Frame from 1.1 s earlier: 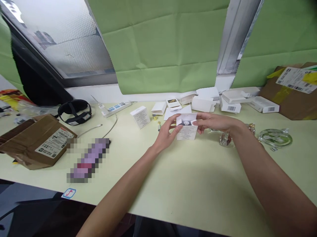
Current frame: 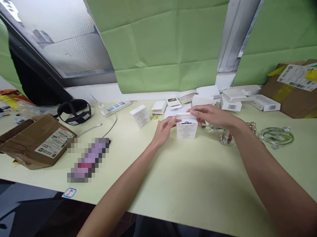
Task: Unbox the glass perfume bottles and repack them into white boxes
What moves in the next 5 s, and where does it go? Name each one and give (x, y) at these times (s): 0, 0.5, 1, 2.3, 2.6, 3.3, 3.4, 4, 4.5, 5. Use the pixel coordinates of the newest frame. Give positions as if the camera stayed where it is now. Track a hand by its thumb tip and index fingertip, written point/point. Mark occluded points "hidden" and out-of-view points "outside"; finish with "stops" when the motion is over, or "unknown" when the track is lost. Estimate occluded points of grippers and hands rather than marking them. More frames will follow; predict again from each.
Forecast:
left hand: (176, 118)/(182, 122) (178, 119)/(182, 120) (179, 120)/(179, 122) (183, 127)/(188, 124) (184, 130)/(190, 121) (183, 131)/(190, 121) (183, 130)/(190, 122) (183, 130)/(189, 121) (182, 129)/(189, 122) (182, 130)/(187, 121)
right hand: (191, 114)/(185, 117) (191, 122)/(185, 119) (192, 123)/(185, 119) (192, 122)/(185, 119) (191, 120)/(186, 119) (190, 119)/(187, 117) (190, 120)/(186, 118) (190, 119)/(187, 116) (189, 119)/(187, 117) (190, 122)/(189, 118)

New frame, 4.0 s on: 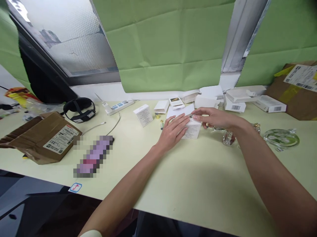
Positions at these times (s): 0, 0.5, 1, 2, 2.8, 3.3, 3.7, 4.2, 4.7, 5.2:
white perfume box with printed text: (192, 129) (191, 129) (191, 129) (143, 119) (141, 124) stops
white box with flower picture: (237, 96) (237, 96) (237, 96) (237, 96) (242, 93) (239, 94) (241, 92) (199, 113) (197, 126) (193, 129)
plain white box insert: hidden hidden hidden hidden hidden hidden (254, 86) (246, 114) stops
left hand: (185, 130)/(192, 120) (185, 129)/(192, 122) (185, 129)/(190, 121) (137, 116)/(138, 111) (162, 141)/(165, 134) (163, 142)/(166, 137) (181, 134)/(184, 130) (189, 125)/(186, 115) (187, 128)/(191, 125) (192, 133)/(186, 121)
right hand: (193, 119)/(190, 116) (192, 119)/(190, 117) (193, 122)/(191, 118) (255, 86)/(249, 86) (243, 100)/(250, 93) (228, 100)/(242, 98) (240, 89)/(242, 89) (212, 120)/(215, 110) (208, 132)/(193, 131) (199, 142)/(201, 122)

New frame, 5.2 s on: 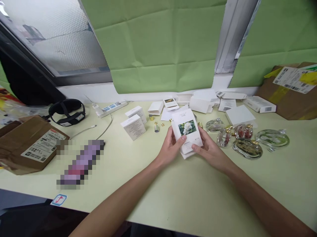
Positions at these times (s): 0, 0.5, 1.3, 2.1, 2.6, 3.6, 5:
white box with flower picture: (187, 132) (194, 124) (190, 120) (191, 122) (192, 121) (192, 122) (195, 123)
left hand: (186, 136)/(180, 123) (191, 144)/(177, 118) (188, 141)/(185, 124) (187, 141)/(185, 122) (187, 141)/(184, 122) (185, 140)/(187, 125) (190, 145)/(190, 130)
right hand: (193, 145)/(195, 124) (204, 135)/(207, 122) (202, 142)/(199, 128) (202, 141)/(201, 129) (202, 141)/(201, 129) (204, 138)/(202, 130) (200, 147)/(207, 134)

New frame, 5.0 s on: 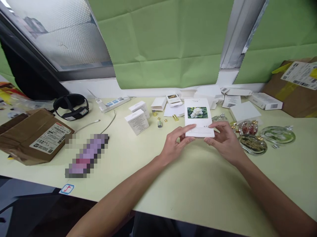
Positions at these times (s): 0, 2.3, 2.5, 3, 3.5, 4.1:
white box with flower picture: (199, 118) (163, 157) (162, 147) (169, 138) stops
clear oval glass perfume bottle: (220, 119) (220, 119) (220, 119) (220, 119) (219, 121) (223, 113)
left hand: (194, 140)/(194, 125) (160, 168)/(167, 159) (161, 157)/(168, 149) (201, 131)/(200, 127) (217, 120)/(214, 116) (230, 106)/(219, 111)
right hand: (204, 142)/(211, 129) (289, 124)/(290, 120) (290, 104)/(287, 98) (270, 81)/(269, 75) (254, 85)/(252, 81) (240, 91)/(234, 90)

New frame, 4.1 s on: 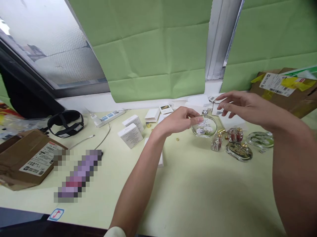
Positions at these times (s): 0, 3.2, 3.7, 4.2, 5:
clear oval glass perfume bottle: (204, 127) hidden hidden (190, 134) (190, 134)
left hand: (209, 120)/(204, 123) (203, 134)/(200, 133) (213, 141)/(200, 146) (176, 125)/(181, 119) (181, 130)/(183, 118)

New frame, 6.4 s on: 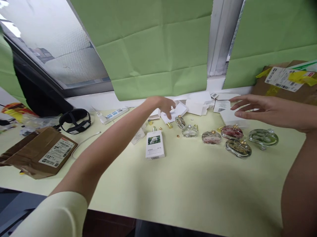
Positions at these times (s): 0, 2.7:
left hand: (171, 122)/(177, 111) (195, 108)/(195, 105)
right hand: (237, 115)/(230, 101) (314, 69)/outside

